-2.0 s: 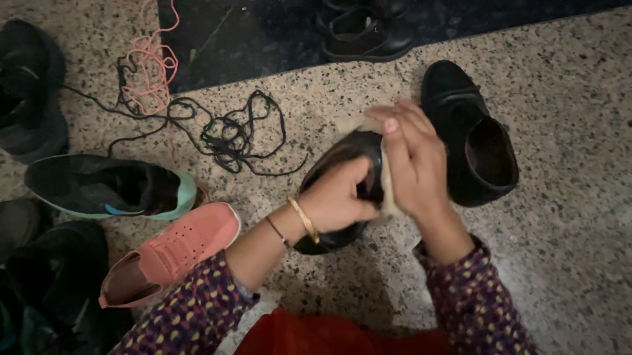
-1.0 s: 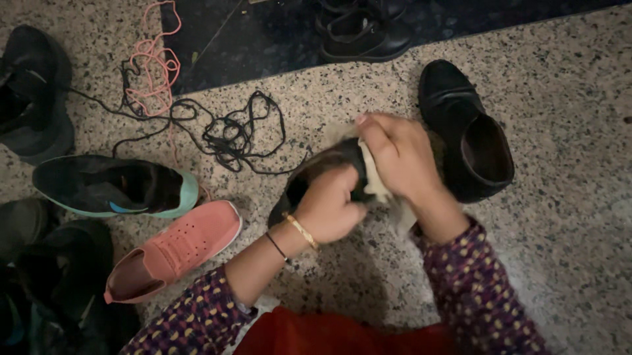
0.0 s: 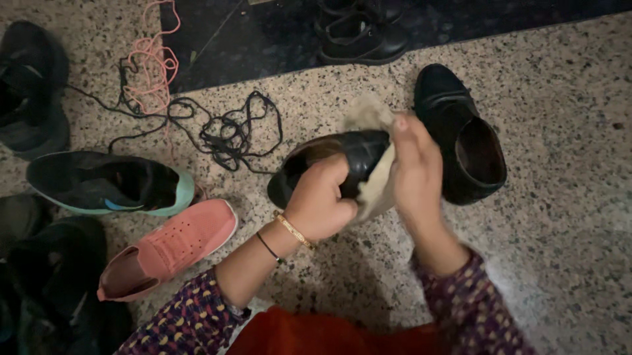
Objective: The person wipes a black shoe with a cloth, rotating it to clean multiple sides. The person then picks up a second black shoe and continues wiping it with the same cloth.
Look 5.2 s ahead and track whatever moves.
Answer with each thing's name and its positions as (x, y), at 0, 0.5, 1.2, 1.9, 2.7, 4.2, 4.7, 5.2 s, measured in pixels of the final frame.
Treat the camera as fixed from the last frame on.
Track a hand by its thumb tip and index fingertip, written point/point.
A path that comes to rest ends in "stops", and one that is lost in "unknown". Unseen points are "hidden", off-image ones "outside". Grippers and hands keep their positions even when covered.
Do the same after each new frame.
black leather shoe: (338, 168) (322, 178) (339, 173) (324, 178) (330, 185) (323, 177) (329, 168) (320, 187)
beige cloth: (377, 163) (338, 129) (413, 176) (374, 198) (385, 187) (349, 142) (415, 120) (368, 186)
left hand: (354, 201)/(364, 174) (340, 141)/(360, 167) (335, 149)/(335, 181) (340, 152)/(337, 186) (347, 161)/(342, 193) (322, 137)/(339, 160) (317, 138)/(325, 167) (338, 155)/(339, 185)
right hand: (400, 125)/(383, 130) (356, 163)/(348, 134) (482, 127)/(442, 133) (368, 126)/(364, 126) (377, 132)/(374, 128) (352, 146)/(361, 112) (419, 133)/(441, 96) (354, 152)/(375, 98)

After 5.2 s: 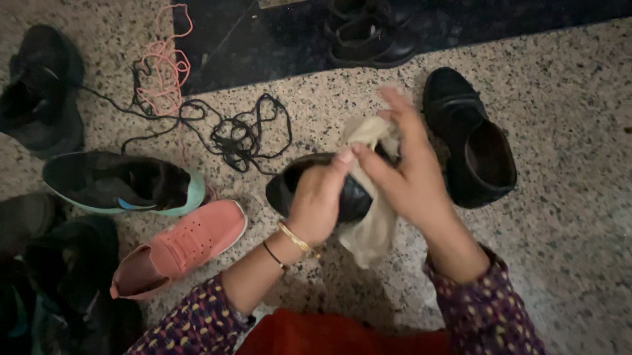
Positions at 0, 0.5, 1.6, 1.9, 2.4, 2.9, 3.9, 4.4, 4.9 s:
black leather shoe: (324, 187) (313, 173) (307, 181) (309, 185) (307, 183) (353, 135) (328, 161) (323, 151) (365, 77)
beige cloth: (371, 187) (363, 126) (342, 137) (361, 202) (352, 148) (387, 198) (365, 206) (372, 150) (406, 137)
left hand: (342, 155)/(342, 186) (321, 134)/(343, 162) (316, 135)/(336, 171) (320, 147)/(328, 184) (326, 146)/(344, 178) (365, 171)/(360, 162) (331, 148)/(346, 152) (330, 123)/(354, 133) (385, 112)/(379, 110)
right hand: (358, 153)/(380, 99) (348, 196)/(349, 159) (348, 169)/(344, 142) (353, 133)/(346, 141) (352, 180)/(353, 150) (406, 151)/(386, 151) (351, 149)/(346, 136) (355, 197)/(353, 159) (386, 83)/(401, 36)

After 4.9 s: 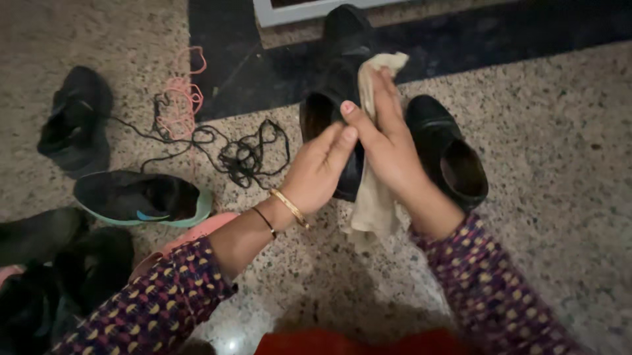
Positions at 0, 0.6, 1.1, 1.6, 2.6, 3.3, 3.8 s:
black leather shoe: (338, 104) (322, 108) (349, 142) (303, 119) (326, 124) (337, 137) (323, 104)
beige cloth: (375, 153) (350, 124) (349, 60) (343, 159) (341, 97) (352, 72) (355, 94)
left hand: (353, 131)/(354, 131) (291, 91)/(318, 94) (326, 125)/(352, 135) (266, 100)/(302, 92) (302, 114)/(340, 107) (329, 122)/(349, 117) (305, 100)/(344, 104)
right hand: (354, 107)/(367, 71) (318, 178)/(329, 129) (351, 97)/(338, 65) (344, 176)/(338, 151) (347, 143)/(337, 103) (356, 108)/(354, 69) (341, 127)/(353, 87)

